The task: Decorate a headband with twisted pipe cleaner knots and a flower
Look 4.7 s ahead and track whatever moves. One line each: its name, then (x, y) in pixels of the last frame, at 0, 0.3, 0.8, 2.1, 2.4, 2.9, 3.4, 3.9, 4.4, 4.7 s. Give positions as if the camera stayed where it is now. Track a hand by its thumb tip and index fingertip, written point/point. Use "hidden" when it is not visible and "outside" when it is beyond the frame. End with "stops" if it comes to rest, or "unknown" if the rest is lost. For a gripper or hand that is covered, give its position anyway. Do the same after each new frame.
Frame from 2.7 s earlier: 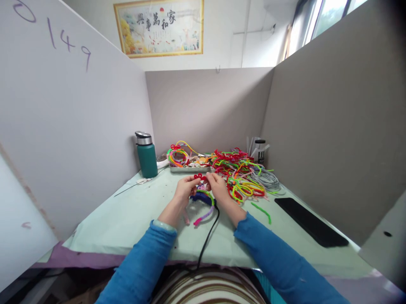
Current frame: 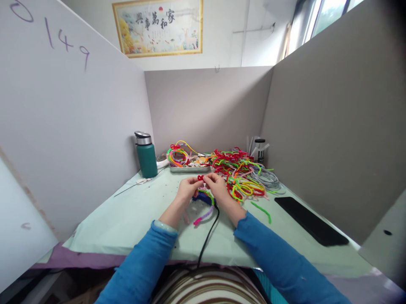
red pipe cleaner knot: (200, 178) (201, 178) (202, 177) (201, 178) (201, 177) (197, 177) (190, 174) (189, 173) (193, 174) (193, 172)
multicolored fuzzy headband: (202, 191) (202, 191) (202, 191) (202, 191) (202, 191) (202, 191) (198, 190) (196, 183) (197, 177) (198, 176)
left hand: (207, 181)/(203, 184) (205, 180)/(201, 181) (201, 178)/(200, 179) (202, 179)/(199, 182) (201, 180)/(198, 181) (199, 177)/(197, 180) (191, 172)/(188, 175) (191, 172)/(188, 175) (195, 174)/(192, 176) (193, 173)/(191, 174)
right hand: (204, 177)/(205, 180) (204, 177)/(205, 180) (202, 179)/(202, 182) (202, 180)/(201, 183) (203, 180)/(202, 181) (206, 179)/(206, 182) (203, 190)/(207, 192) (203, 183)/(204, 184) (206, 178)/(207, 180) (208, 177)/(208, 179)

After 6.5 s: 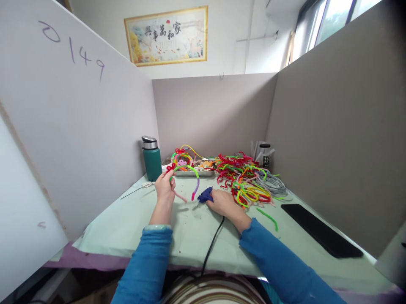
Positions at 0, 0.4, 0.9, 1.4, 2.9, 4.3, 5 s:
red pipe cleaner knot: (171, 168) (178, 169) (184, 170) (186, 171) stops
multicolored fuzzy headband: (187, 167) (192, 171) (190, 174) stops
blue hot glue gun: (206, 195) (220, 170) (210, 179) (209, 182) stops
left hand: (175, 171)/(172, 173) (181, 173)/(179, 174) (184, 171)/(185, 175) (187, 173)/(187, 175) stops
right hand: (209, 200)/(211, 199) (223, 172)/(218, 174) (204, 186)/(205, 191) (203, 187)/(206, 193) stops

